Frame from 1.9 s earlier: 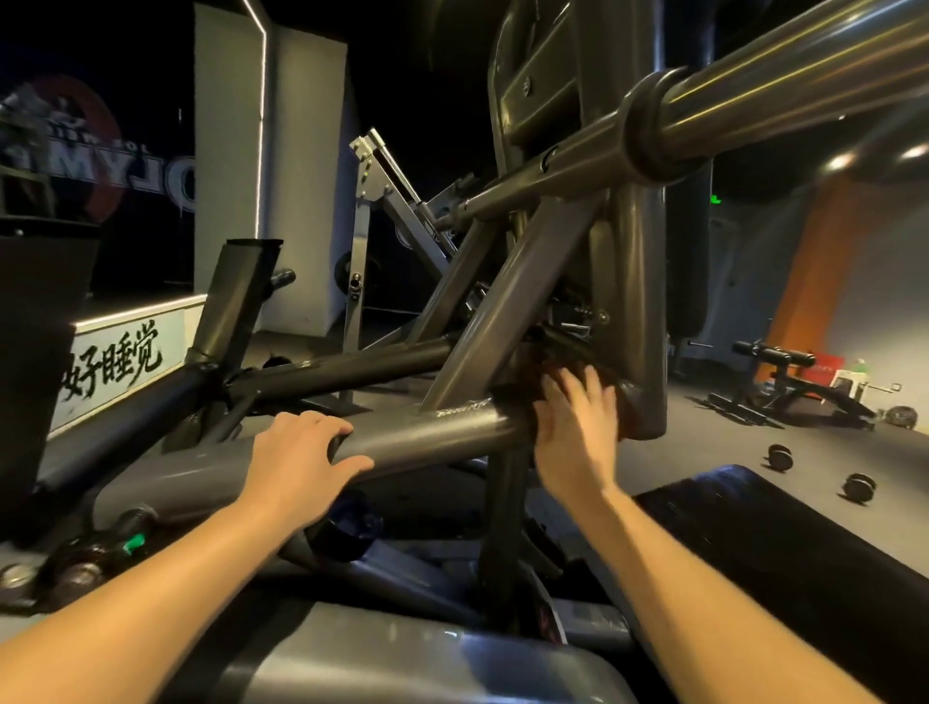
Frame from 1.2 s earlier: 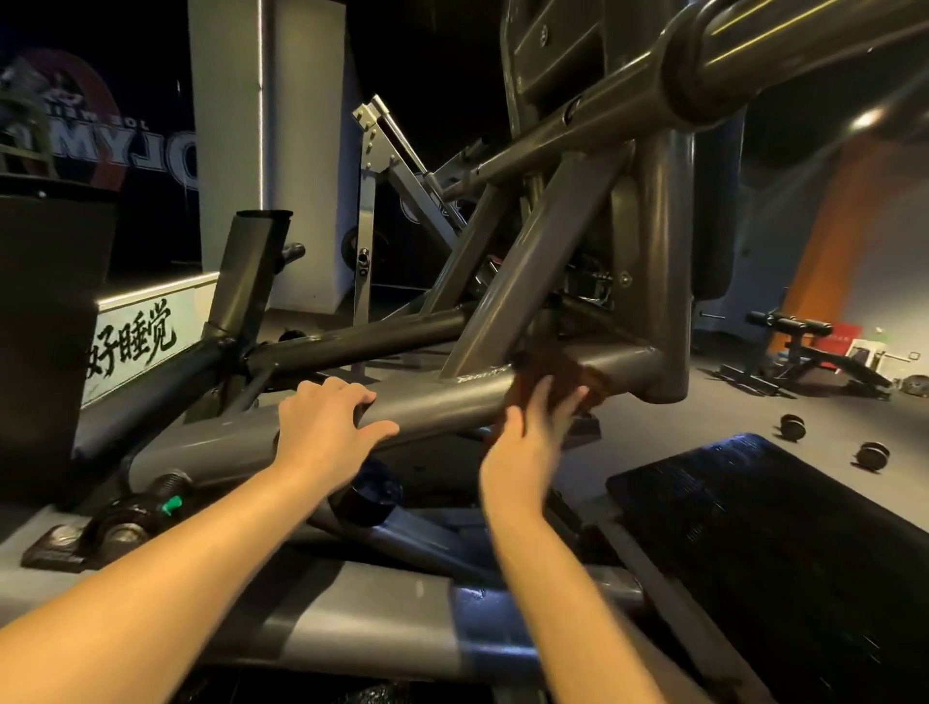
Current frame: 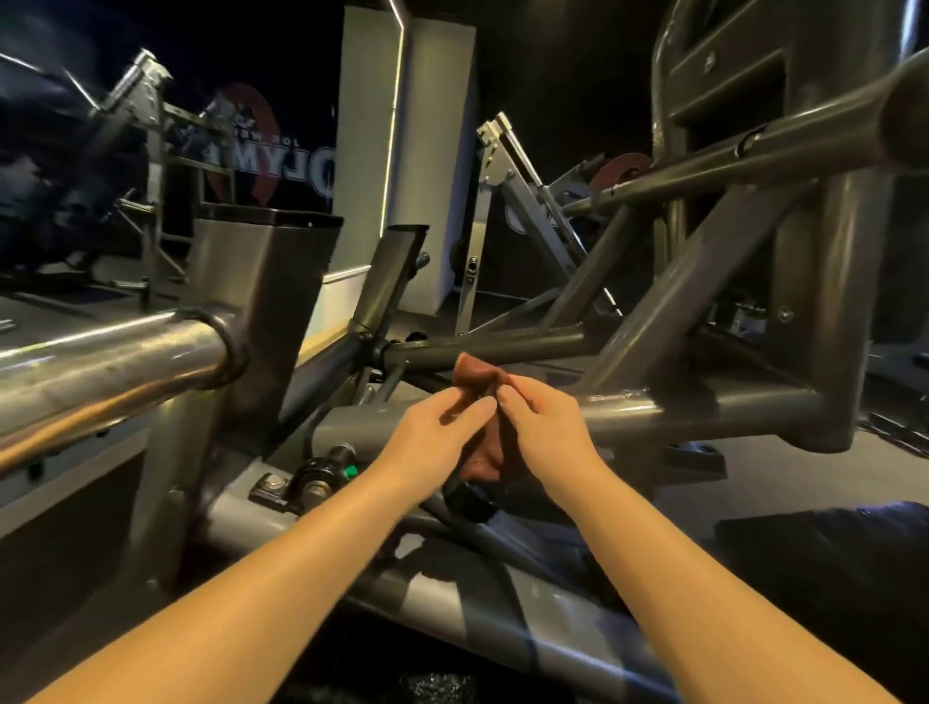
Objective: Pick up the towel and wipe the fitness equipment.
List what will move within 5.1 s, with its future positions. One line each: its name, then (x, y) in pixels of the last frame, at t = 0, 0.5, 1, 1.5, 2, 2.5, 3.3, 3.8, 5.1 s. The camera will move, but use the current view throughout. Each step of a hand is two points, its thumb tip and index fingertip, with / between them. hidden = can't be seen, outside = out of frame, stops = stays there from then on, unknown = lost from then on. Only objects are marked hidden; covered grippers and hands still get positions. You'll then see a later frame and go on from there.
small reddish-brown towel: (486, 421) (437, 429) (378, 406) (368, 408) (379, 396) (500, 391) (418, 422) (406, 433) (482, 418)
left hand: (489, 398)/(491, 393) (447, 393)/(443, 386) (374, 412)/(370, 401) (368, 402)/(365, 407) (371, 392)/(369, 395) (504, 377)/(501, 388) (408, 440)/(431, 405) (392, 451)/(407, 408) (489, 451)/(485, 398)
right hand: (504, 386)/(486, 379) (457, 409)/(437, 383) (499, 432)/(501, 399) (500, 441)/(503, 404) (505, 457)/(504, 406) (582, 463)/(577, 410) (566, 455)/(574, 402) stops

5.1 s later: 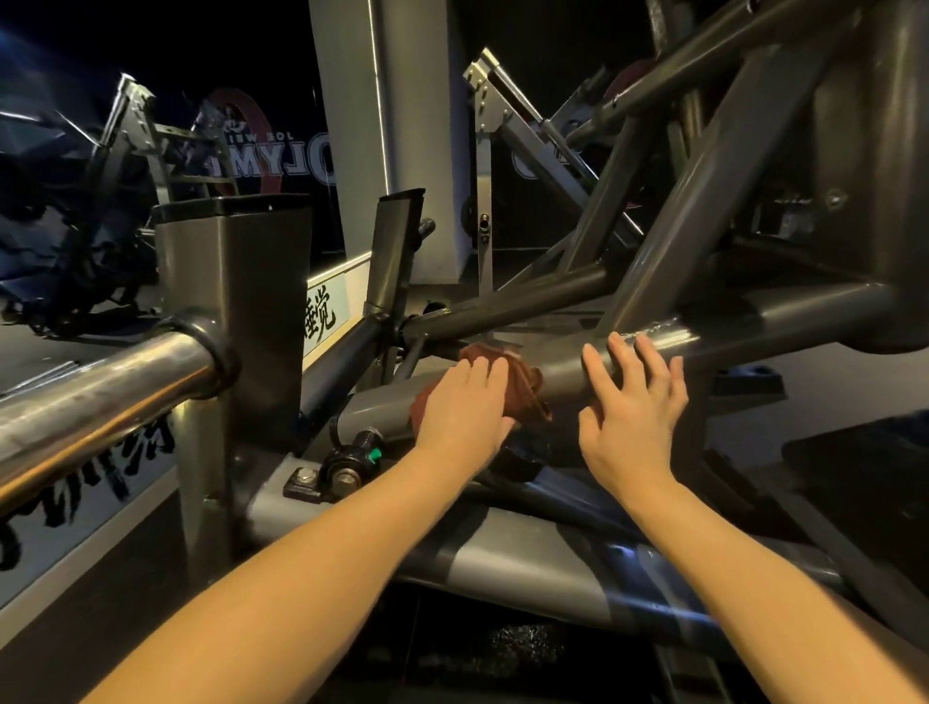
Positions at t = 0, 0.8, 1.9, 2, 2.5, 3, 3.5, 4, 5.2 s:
small reddish-brown towel: (501, 380) (478, 344) (588, 488) (610, 468) (552, 342) (500, 350) (528, 354) (734, 338) (765, 319)
left hand: (514, 413)/(502, 359) (489, 348)/(486, 361) (599, 425)/(603, 403) (596, 414)/(590, 376) (514, 394)/(495, 357) (514, 395)/(493, 358) (515, 391)/(494, 354) (529, 383)/(510, 346) (536, 376)/(532, 359)
right hand: (591, 408)/(596, 347) (597, 417)/(595, 348) (602, 428)/(572, 424) (611, 406)/(589, 397) (572, 341)/(554, 291) (523, 362)/(491, 339) (565, 381)/(533, 350) (682, 361)/(672, 315) (737, 337)/(750, 316)

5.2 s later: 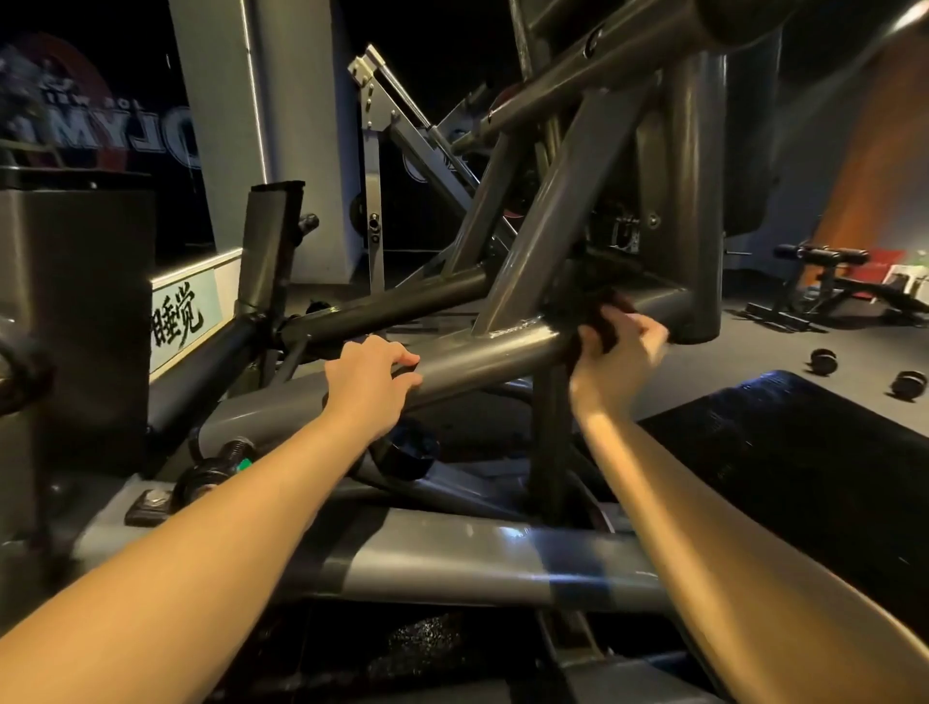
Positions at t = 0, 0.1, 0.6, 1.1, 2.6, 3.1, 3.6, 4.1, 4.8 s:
small reddish-brown towel: (607, 316) (536, 321) (466, 507) (429, 607) (289, 542) (354, 551) (238, 638) (113, 534) (181, 536)
left hand: (418, 373)/(415, 357) (416, 371)/(414, 355) (426, 394)/(415, 357) (411, 569)/(420, 568) (181, 574)/(138, 534) (223, 581)/(167, 537) (247, 615)/(225, 569) (132, 573)/(113, 541) (212, 606)/(207, 557)
right hand: (587, 332)/(596, 314) (522, 351)/(529, 328) (476, 472)/(480, 455) (440, 565)/(441, 537) (298, 510)/(292, 468) (355, 536)/(348, 508) (253, 558)/(238, 546) (318, 554)/(307, 527) (342, 575)/(327, 540)

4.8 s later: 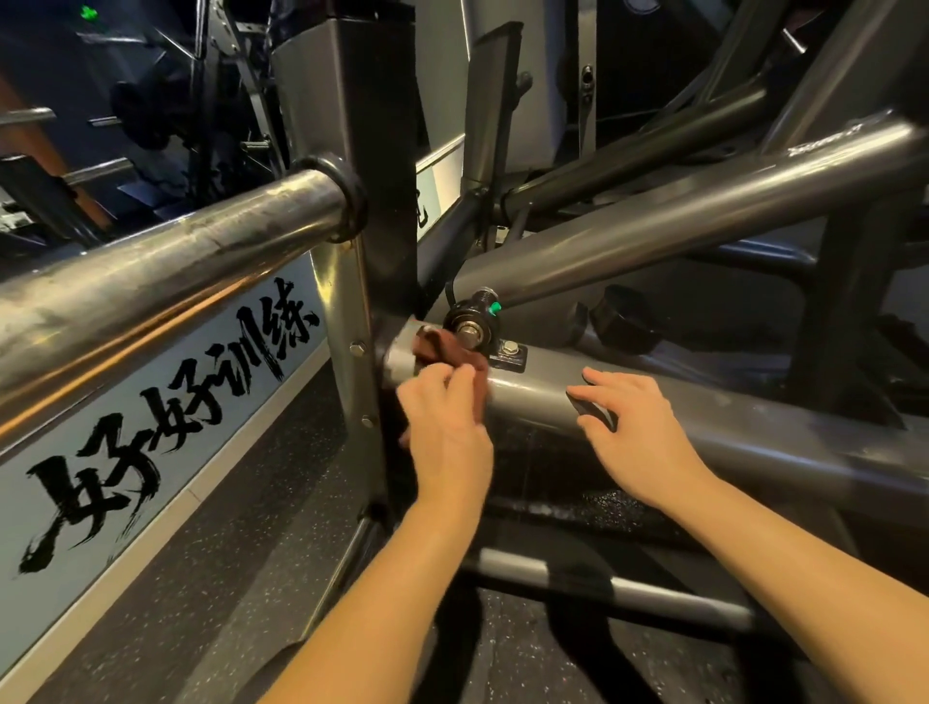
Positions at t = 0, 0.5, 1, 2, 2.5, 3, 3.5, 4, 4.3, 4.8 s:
small reddish-brown towel: (451, 360) (429, 358) (463, 315) (591, 344) (608, 365) (641, 377) (630, 390) (773, 419) (730, 413) (750, 412)
left hand: (477, 417)/(471, 379) (454, 403)/(444, 369) (465, 342)/(460, 315) (541, 406)/(518, 366) (535, 410)/(514, 375) (529, 417)/(517, 381) (531, 422)/(530, 387) (637, 410)/(631, 381) (634, 415)/(624, 387) (680, 418)/(659, 387)
right hand: (583, 414)/(567, 382) (591, 419)/(573, 384) (590, 417)/(573, 380) (599, 354)/(590, 326) (616, 356)/(601, 361) (641, 421)/(639, 389) (609, 419)/(615, 377) (745, 475)/(757, 420) (742, 474)/(736, 421) (743, 455)/(737, 412)

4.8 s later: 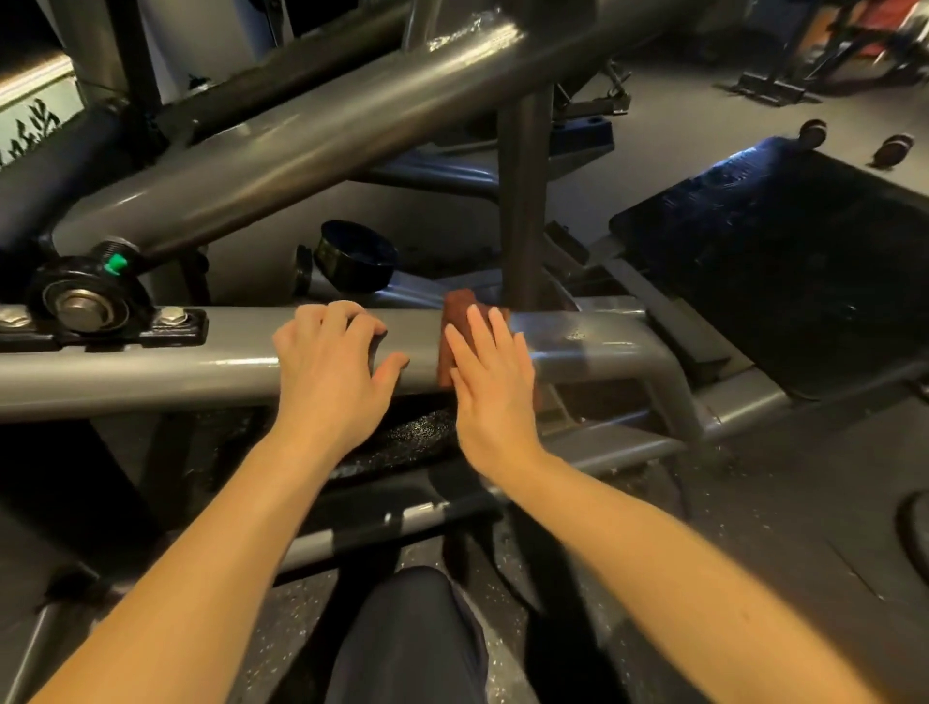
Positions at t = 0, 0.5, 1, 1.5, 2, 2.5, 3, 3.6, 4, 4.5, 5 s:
small reddish-brown towel: (460, 327) (446, 313) (514, 312) (579, 311) (605, 334) (619, 321) (608, 311) (635, 314) (595, 314) (684, 373) (705, 466)
left hand: (401, 349)/(377, 323) (402, 347)/(379, 325) (403, 346)/(381, 330) (477, 331)/(455, 320) (514, 336)/(493, 316) (516, 338)/(492, 313) (517, 337)/(491, 314) (518, 338)/(495, 325) (515, 339)/(494, 328) (510, 343)/(496, 331) (685, 459)/(664, 415)
right hand: (461, 369)/(451, 329) (455, 316)/(446, 310) (529, 312)/(549, 324) (581, 332)/(577, 315) (567, 359)/(586, 327) (569, 363)/(575, 327) (600, 309)/(603, 321) (632, 305)/(637, 319) (577, 368)/(579, 339) (688, 419)/(686, 367) (706, 429)/(686, 427)

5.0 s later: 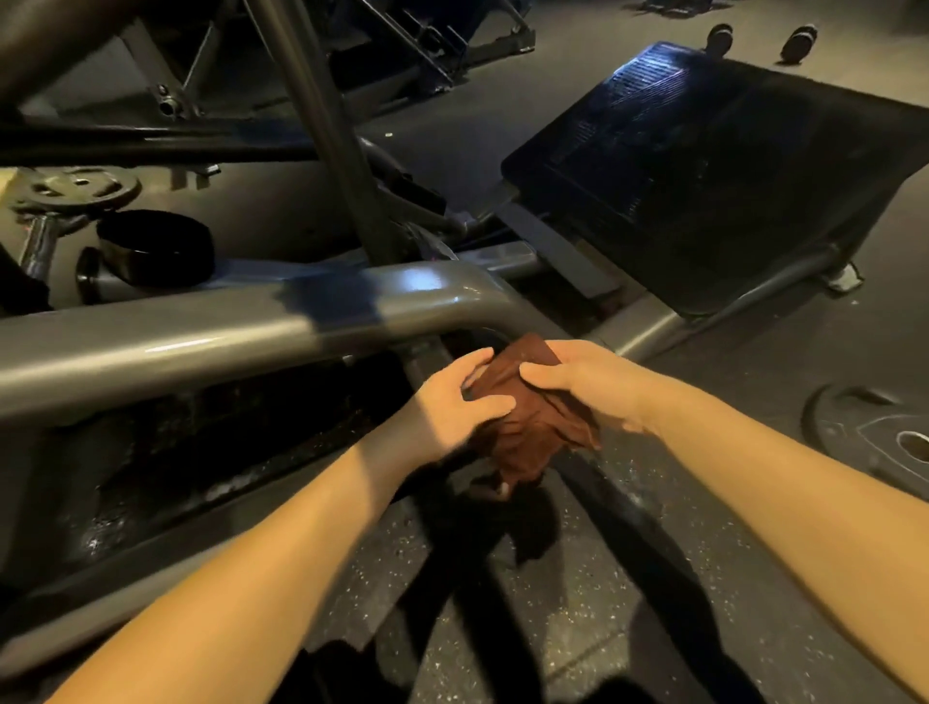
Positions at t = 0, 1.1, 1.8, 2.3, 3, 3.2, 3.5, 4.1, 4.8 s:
small reddish-brown towel: (530, 411) (495, 253) (506, 269) (504, 287) (511, 283) (538, 295) (544, 311) (550, 308) (569, 345)
left hand: (507, 407)/(494, 363) (486, 301)/(458, 278) (460, 303)/(420, 271) (460, 278)/(443, 260) (480, 273)/(466, 260) (487, 278)/(466, 266) (500, 277)/(479, 276) (521, 302)/(508, 292) (551, 322)/(536, 314)
right hand: (518, 371)/(504, 372) (508, 251)/(492, 239) (512, 267)/(506, 271) (503, 294)/(515, 272) (515, 289)/(510, 270) (544, 300)/(538, 292) (553, 311)/(544, 305) (560, 311)/(547, 306) (566, 359)/(572, 318)

